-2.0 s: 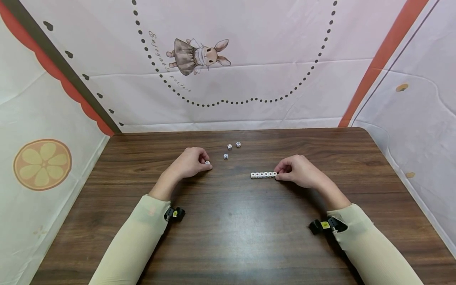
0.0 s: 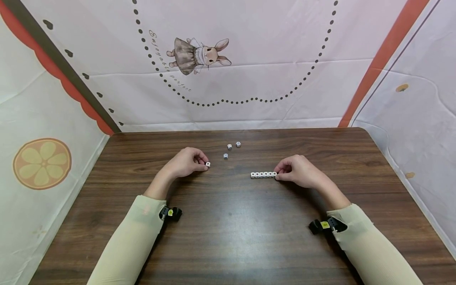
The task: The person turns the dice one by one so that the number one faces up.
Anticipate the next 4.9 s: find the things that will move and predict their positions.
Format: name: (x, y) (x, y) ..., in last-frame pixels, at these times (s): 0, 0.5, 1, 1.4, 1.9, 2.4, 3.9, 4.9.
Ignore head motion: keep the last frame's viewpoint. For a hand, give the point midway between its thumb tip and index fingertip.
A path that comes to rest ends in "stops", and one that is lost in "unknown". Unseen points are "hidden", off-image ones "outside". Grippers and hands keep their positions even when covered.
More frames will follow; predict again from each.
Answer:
small white die: (208, 165) (214, 166) (227, 170) (234, 171) (246, 173) stops
small white die: (225, 156) (225, 156) (225, 156) (225, 156) (225, 156) (225, 156) (225, 155) (213, 157)
left hand: (204, 166) (210, 169) (222, 173) (231, 174) (241, 176) (244, 176) (224, 156) (211, 158)

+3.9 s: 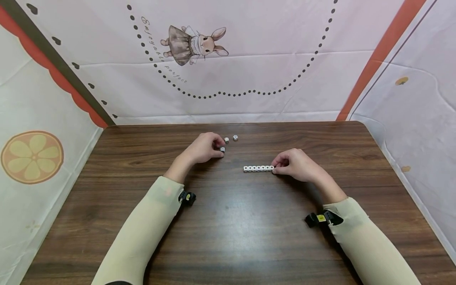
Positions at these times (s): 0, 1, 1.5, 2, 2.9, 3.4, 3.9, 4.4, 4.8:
small white die: (222, 150) (210, 152) (204, 154) stops
left hand: (221, 150) (207, 153) (201, 156) stops

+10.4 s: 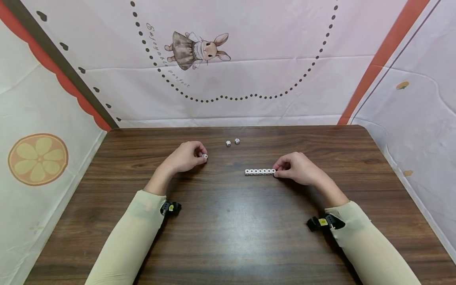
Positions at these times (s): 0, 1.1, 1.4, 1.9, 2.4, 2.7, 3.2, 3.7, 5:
small white die: (205, 156) (206, 159) (205, 159) (205, 160) (207, 159) (211, 160) (219, 162) (227, 166) (243, 172)
left hand: (202, 158) (202, 161) (202, 161) (201, 161) (203, 161) (207, 162) (215, 164) (223, 168) (238, 173)

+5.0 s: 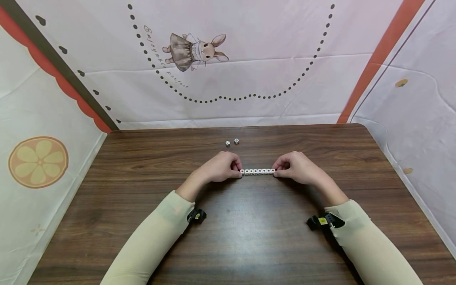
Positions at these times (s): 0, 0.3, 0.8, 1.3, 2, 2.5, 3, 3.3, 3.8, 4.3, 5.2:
small white die: (227, 143) (227, 143) (227, 143) (227, 143) (227, 143) (227, 143) (226, 145) (224, 146) (219, 150) (214, 153) (215, 153)
left hand: (238, 173) (238, 173) (237, 171) (228, 156) (224, 144) (227, 145) (224, 146) (221, 147) (216, 151) (212, 154) (215, 155)

